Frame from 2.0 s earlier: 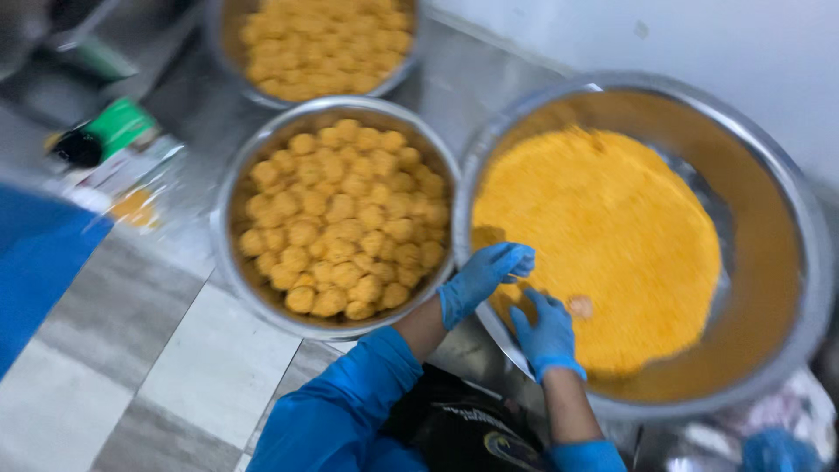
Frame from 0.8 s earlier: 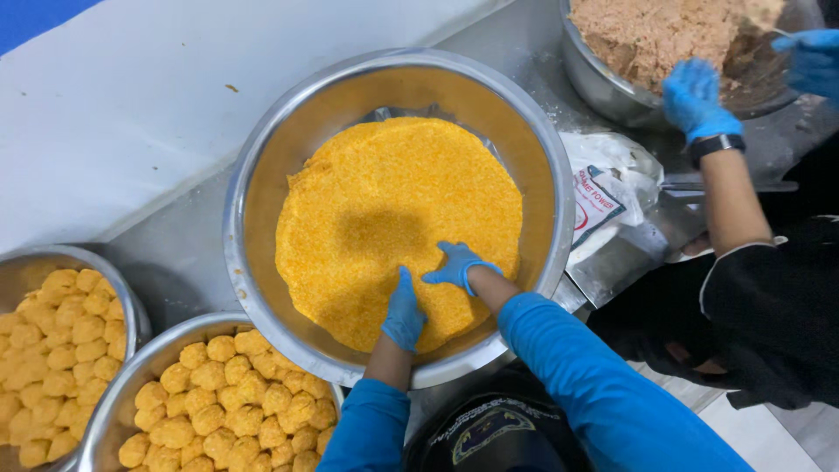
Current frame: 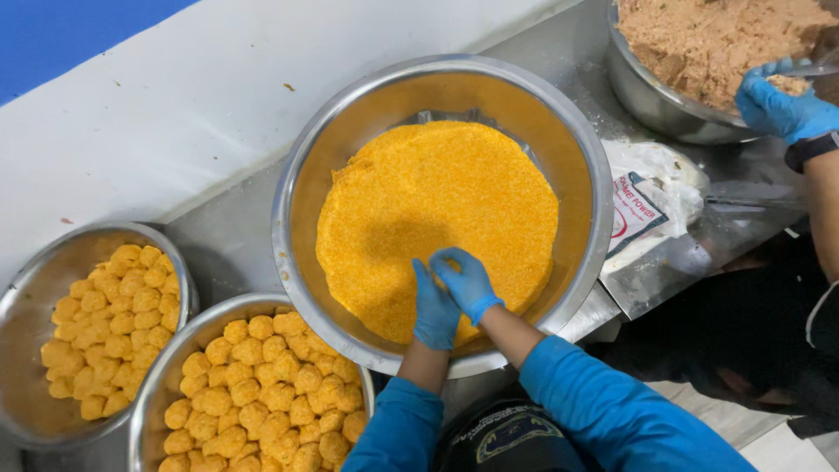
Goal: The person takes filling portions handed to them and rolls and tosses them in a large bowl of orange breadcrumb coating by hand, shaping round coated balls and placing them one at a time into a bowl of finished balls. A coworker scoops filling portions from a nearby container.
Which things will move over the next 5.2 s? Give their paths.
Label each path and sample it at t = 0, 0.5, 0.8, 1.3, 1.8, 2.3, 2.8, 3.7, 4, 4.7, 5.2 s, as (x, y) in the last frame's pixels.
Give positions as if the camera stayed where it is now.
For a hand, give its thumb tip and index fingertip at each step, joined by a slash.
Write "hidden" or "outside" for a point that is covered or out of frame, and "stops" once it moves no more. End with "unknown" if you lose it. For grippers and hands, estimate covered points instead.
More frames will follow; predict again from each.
round filling ball: (446, 274) (440, 273) (443, 273) (440, 272) (447, 283) (446, 274) (455, 271) (463, 279) (451, 285) (424, 299) hidden
left hand: (419, 264)/(446, 253) (416, 266)/(426, 247) (420, 255)/(448, 251) (420, 258)/(452, 253) (413, 257)/(442, 259) (407, 266)/(430, 255) (433, 254)/(459, 247) (436, 256)/(466, 256) (432, 262)/(457, 251) (401, 278)/(422, 277) (298, 351)/(298, 345)
right hand: (438, 262)/(436, 258) (445, 246)/(436, 257) (460, 263)/(451, 247) (450, 263)/(445, 250) (472, 234)/(458, 233) (462, 244)/(444, 252) (464, 258)/(460, 242) (485, 250)/(473, 241) (449, 268)/(449, 264) (461, 237)/(454, 246) (450, 252)/(446, 258)

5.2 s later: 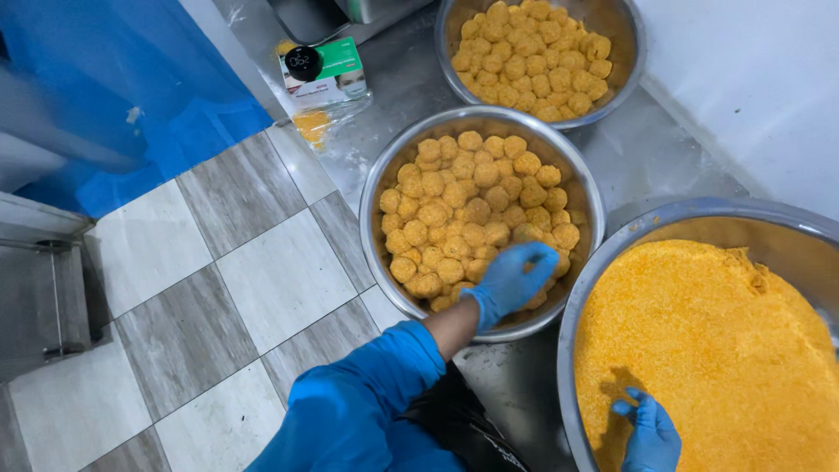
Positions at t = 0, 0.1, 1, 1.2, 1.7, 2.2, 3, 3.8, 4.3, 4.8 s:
round filling ball: hidden hidden hidden hidden hidden hidden (682, 433) (705, 440) hidden hidden
left hand: (553, 263)/(552, 258) (600, 304)/(598, 298) (654, 415)/(636, 412) (664, 422)/(646, 426) (662, 421)/(658, 425) outside (626, 399)/(619, 364) (623, 383)/(623, 370) (595, 382)/(581, 372) (638, 401)/(643, 388)
right hand: (646, 397)/(633, 390) (647, 410)/(642, 393) (649, 431)/(643, 427) (667, 434)/(644, 437) (656, 440)/(660, 426) outside/(720, 430) (615, 394)/(621, 416) (733, 429)/(733, 434) (624, 388)/(654, 391) (671, 417)/(654, 388)

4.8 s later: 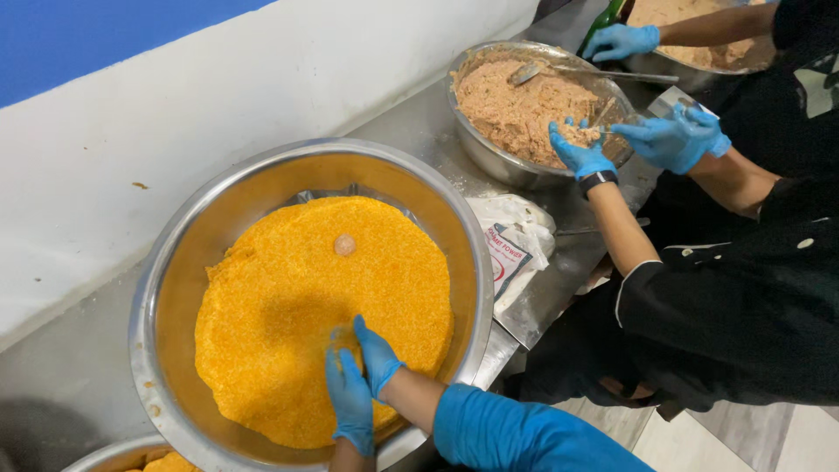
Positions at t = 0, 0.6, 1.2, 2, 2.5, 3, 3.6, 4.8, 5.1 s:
round filling ball: hidden (349, 358) (350, 366) (354, 349) (361, 341) (362, 354) (362, 356) (363, 358) (354, 360)
left hand: (342, 353)/(336, 337) (336, 358)/(339, 340) (304, 362)/(322, 335) (339, 349)/(338, 331) (324, 335)/(346, 324) (321, 341)/(352, 336) (323, 351)/(342, 335) (324, 350)/(350, 337) (316, 348)/(353, 337)
right hand: (352, 321)/(332, 332) (357, 323)/(341, 338) (343, 326)/(337, 349) (358, 315)/(348, 328) (380, 311)/(361, 318) (372, 314)/(353, 317) (363, 322)/(343, 342) (375, 327)/(352, 339) (370, 324)/(353, 329)

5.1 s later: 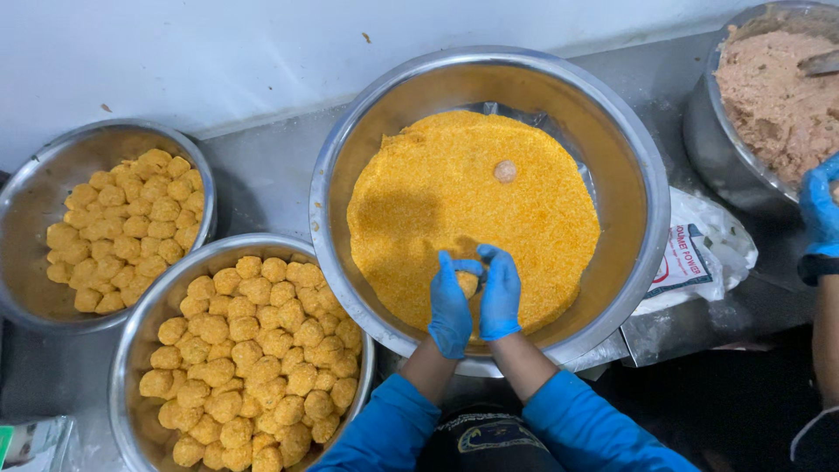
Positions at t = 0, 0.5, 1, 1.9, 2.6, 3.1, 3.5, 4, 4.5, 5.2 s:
round filling ball: (467, 282) (474, 282) (480, 282) (464, 273) (490, 275) (487, 266) (467, 274) (440, 285) (410, 296) hidden
left hand: (441, 254)/(475, 263) (452, 260)/(477, 265) (456, 257)/(480, 260) (426, 264)/(457, 251) (457, 256)/(477, 249) (484, 252)/(479, 242) (486, 242)/(501, 244) (481, 244)/(495, 244) (386, 277)/(410, 271) (383, 288)/(390, 278)
right hand: (500, 259)/(480, 255) (499, 263)/(478, 259) (505, 262)/(475, 260) (493, 239)/(470, 247) (514, 259)/(483, 263) (519, 242)/(491, 243) (523, 238)/(496, 245) (514, 236)/(490, 237) (469, 262)/(463, 254) (474, 281)/(467, 269)

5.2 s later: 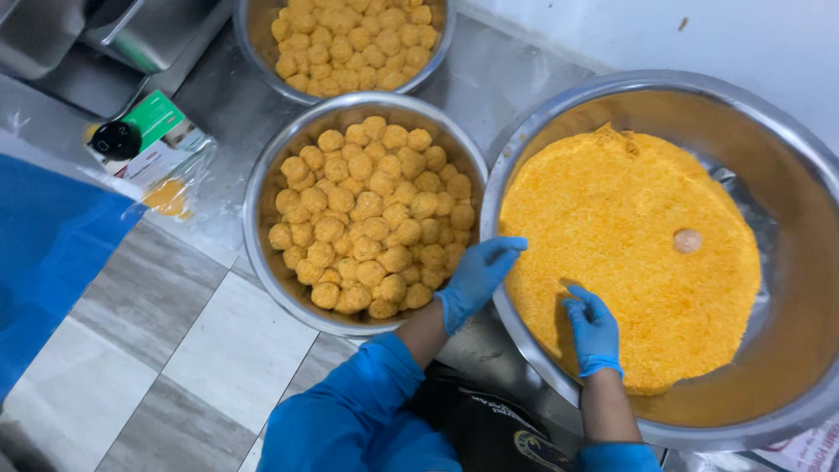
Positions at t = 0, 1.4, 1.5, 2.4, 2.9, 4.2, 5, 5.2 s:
round filling ball: (687, 241) (687, 241) hidden hidden hidden (603, 306) (579, 296) (575, 293)
left hand: (510, 251)/(517, 248) (621, 252)/(619, 239) (603, 247)/(595, 234) (589, 291)/(584, 291) (572, 333)/(578, 306) (591, 273)/(607, 296) (578, 270)/(600, 284) (572, 263)/(589, 277)
right hand: (569, 307)/(570, 293) (664, 293)/(655, 283) (690, 303)/(681, 301) (632, 312)/(611, 319) (578, 354)/(589, 351) (647, 319)/(621, 298) (608, 285)/(587, 284) (630, 285)/(624, 280)

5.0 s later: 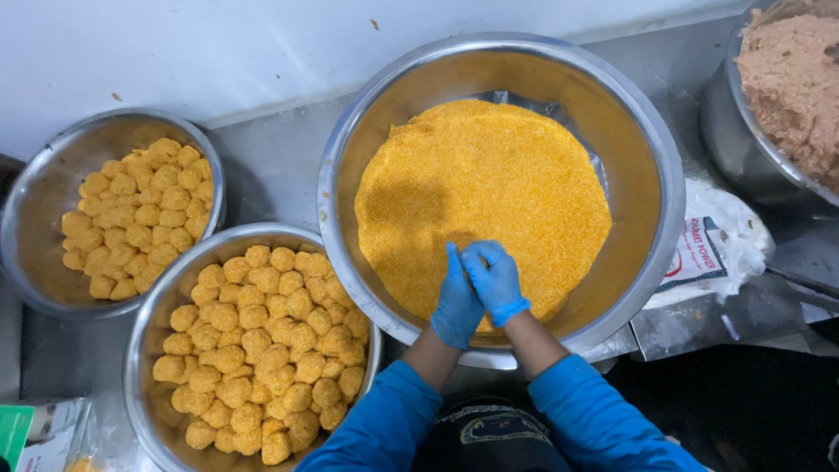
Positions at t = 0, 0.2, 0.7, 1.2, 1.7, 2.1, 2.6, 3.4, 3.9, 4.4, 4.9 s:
round filling ball: (470, 266) (466, 267) (460, 260) (467, 265) (469, 264) hidden hidden hidden (489, 254) hidden hidden
left hand: (451, 249)/(478, 244) (449, 244)/(469, 243) (419, 254)/(448, 241) (441, 247)/(477, 244) (449, 250)/(478, 244) (455, 247)/(479, 241) (462, 243)/(489, 237) (483, 219)/(490, 221) (465, 234)/(490, 227) (330, 260)/(360, 239) (483, 240)/(454, 231)
right hand: (479, 243)/(469, 252) (494, 230)/(491, 226) (489, 232)/(470, 234) (493, 245)/(476, 238) (476, 258)/(469, 252) (489, 237)/(480, 248) (486, 254)/(483, 246) (515, 217)/(490, 226) (506, 229)/(487, 239) (492, 250)/(479, 255) (486, 241)/(497, 243)

